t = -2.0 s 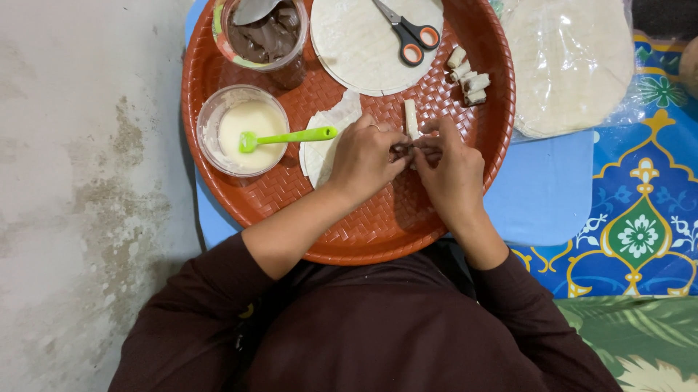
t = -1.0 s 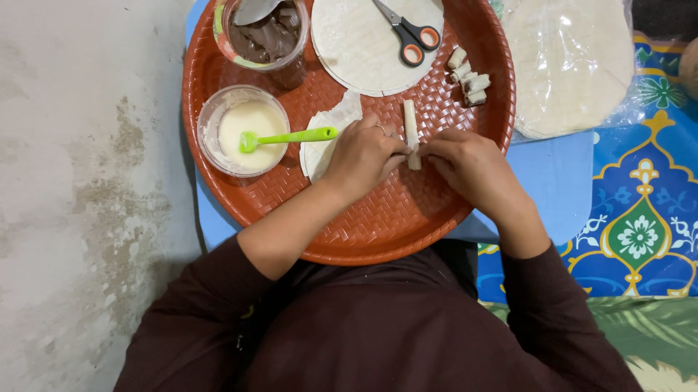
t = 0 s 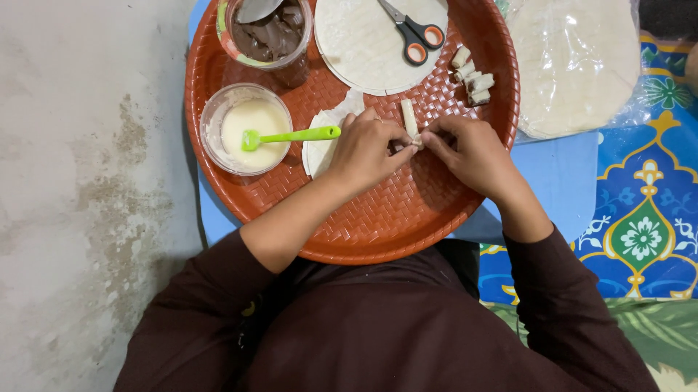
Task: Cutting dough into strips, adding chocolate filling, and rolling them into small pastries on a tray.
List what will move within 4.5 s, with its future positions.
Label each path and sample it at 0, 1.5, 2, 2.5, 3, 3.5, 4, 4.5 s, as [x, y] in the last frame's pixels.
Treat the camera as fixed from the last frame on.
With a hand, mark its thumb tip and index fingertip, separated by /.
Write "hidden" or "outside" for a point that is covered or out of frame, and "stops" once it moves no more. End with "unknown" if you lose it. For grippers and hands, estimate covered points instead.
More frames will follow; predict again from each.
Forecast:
left hand: [415, 152]/[406, 149] [403, 133]/[398, 124] [414, 98]/[401, 97] stops
right hand: [423, 143]/[429, 139] [423, 148]/[415, 139] [427, 152]/[412, 144] [418, 158]/[412, 145] [421, 153]/[415, 141] [419, 144]/[420, 128] [417, 131]/[414, 121] [421, 143]/[411, 126]

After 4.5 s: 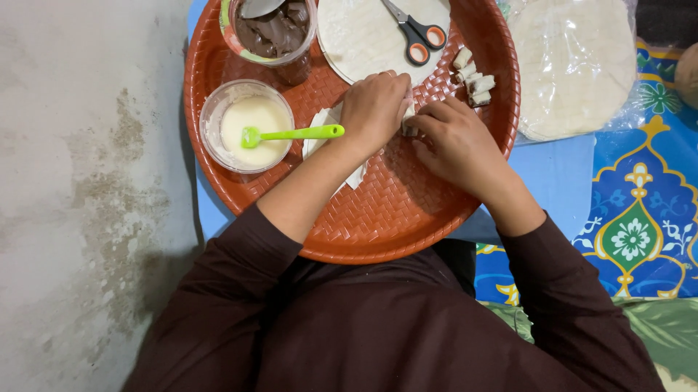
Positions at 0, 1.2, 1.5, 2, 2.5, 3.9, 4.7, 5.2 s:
small rolled pastry: [409, 119] [407, 113] [407, 112] [398, 112] [419, 100] [428, 115] [434, 120] [435, 109]
left hand: [409, 98]/[403, 95] [397, 98]/[400, 92] [391, 102]/[394, 94] [397, 119]/[382, 96] [401, 94]/[393, 79] [419, 113]/[413, 80] [429, 123]/[408, 73] [424, 112]/[393, 77]
right hand: [422, 143]/[412, 126] [418, 116]/[416, 104] [417, 110]/[417, 101] [413, 114]/[415, 104] [428, 116]/[431, 103] [437, 135]/[439, 121] [441, 121]/[449, 93] [447, 109]/[469, 85]

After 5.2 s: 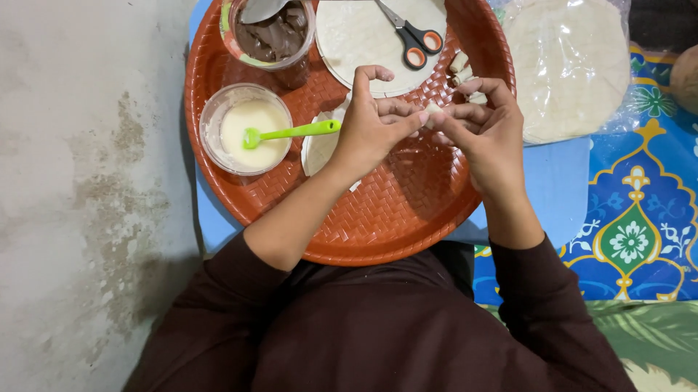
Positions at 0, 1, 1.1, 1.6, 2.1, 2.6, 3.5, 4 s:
small rolled pastry: [432, 112] [472, 124] stops
triangular pastry wrapper piece: hidden hidden hidden hidden hidden [348, 147] [402, 125] [381, 143]
left hand: [422, 115]/[391, 81] [407, 112]/[401, 87] [406, 112]/[400, 87] [403, 109]/[397, 86] [365, 169]/[349, 132] [356, 167]/[349, 155] [366, 134]/[378, 127] [369, 141]/[376, 123]
right hand: [444, 113]/[465, 89] [471, 120]/[477, 97] [471, 115]/[475, 106] [476, 115]/[481, 109] [467, 101]/[480, 83] [399, 132]/[405, 110] [413, 130]/[440, 100] [407, 159]/[405, 138]

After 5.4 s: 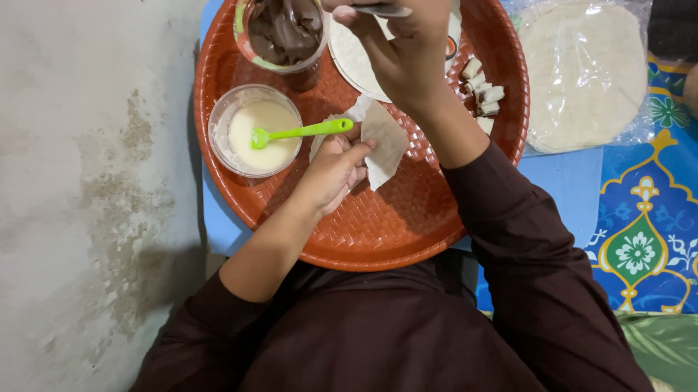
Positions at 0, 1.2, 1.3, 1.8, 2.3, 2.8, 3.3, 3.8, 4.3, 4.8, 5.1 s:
triangular pastry wrapper piece: [383, 144] [381, 131] [384, 130] [382, 137] [380, 139] [379, 137] [385, 142] [384, 142] [386, 142] [389, 142] [396, 135]
metal spoon: [365, 8] [356, 2] [418, 1] [451, 134] [451, 135] [467, 136] [435, 44] [335, 4] [341, 19] stops
left hand: [371, 142]/[367, 132] [365, 128]/[369, 107] [368, 131]/[377, 112] [368, 127]/[384, 116] [369, 130]/[378, 112] [364, 129]/[377, 111] [368, 132]/[379, 124] [367, 141]/[376, 122] [368, 135]/[381, 120] [371, 135]/[386, 118] [379, 125]/[393, 108]
right hand: [336, 10]/[336, 6] outside outside/[506, 12] [504, 122]/[498, 115] [500, 120]/[496, 119] [522, 123]/[521, 117] [510, 44]/[501, 45] [369, 9]/outside [395, 70]/[397, 14] [427, 103]/[425, 69] [425, 133]/[420, 121]

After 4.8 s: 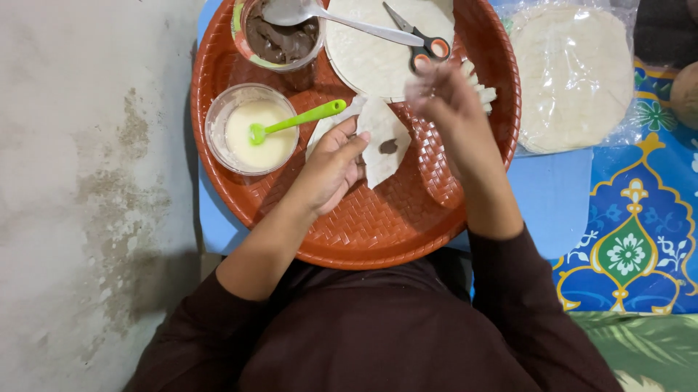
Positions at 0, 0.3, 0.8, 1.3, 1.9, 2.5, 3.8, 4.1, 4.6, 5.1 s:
triangular pastry wrapper piece: [384, 142] [391, 134] [385, 140] [383, 140] [379, 137] [383, 135] [391, 132] [389, 134] [393, 140] [406, 145]
left hand: [366, 134]/[381, 119] [374, 124]/[387, 108] [374, 127]/[385, 111] [374, 126]/[388, 116] [375, 124]/[388, 119] [379, 128]/[389, 122] [387, 138]/[390, 117] [388, 136]/[391, 112] [399, 151]/[390, 110] [401, 157]/[390, 117]
right hand: [421, 104]/[419, 70] [419, 133]/[414, 121] [406, 149]/[406, 133] [399, 153]/[395, 143] [399, 173]/[381, 163] [403, 151]/[411, 142] [413, 148]/[424, 133] [409, 153]/[420, 138] [420, 139]/[431, 126] [410, 137]/[410, 109]

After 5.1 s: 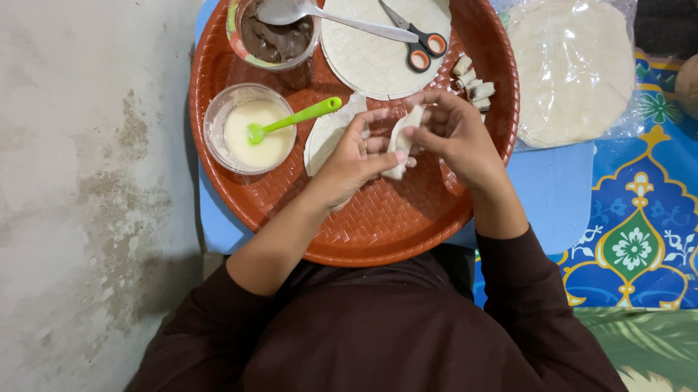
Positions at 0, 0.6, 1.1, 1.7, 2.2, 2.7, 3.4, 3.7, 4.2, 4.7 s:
triangular pastry wrapper piece: [402, 142] [401, 133] [399, 132] [398, 140] [400, 140] [397, 153] [395, 150] [392, 139] [390, 137] [381, 132]
left hand: [399, 154]/[387, 114] [391, 149]/[391, 121] [386, 140]/[390, 124] [388, 141]/[392, 129] [391, 140]/[394, 133] [395, 148]/[399, 143] [395, 151]/[399, 142] [393, 143]/[396, 129] [392, 143]/[389, 124] [381, 134]/[383, 117]
right hand: [406, 134]/[406, 105] [413, 129]/[409, 121] [414, 128]/[410, 122] [404, 143]/[407, 133] [409, 137]/[412, 109] [410, 132]/[420, 104] [422, 111]/[425, 93] [456, 94]/[448, 87] [449, 109]/[454, 89] [409, 149]/[396, 144]

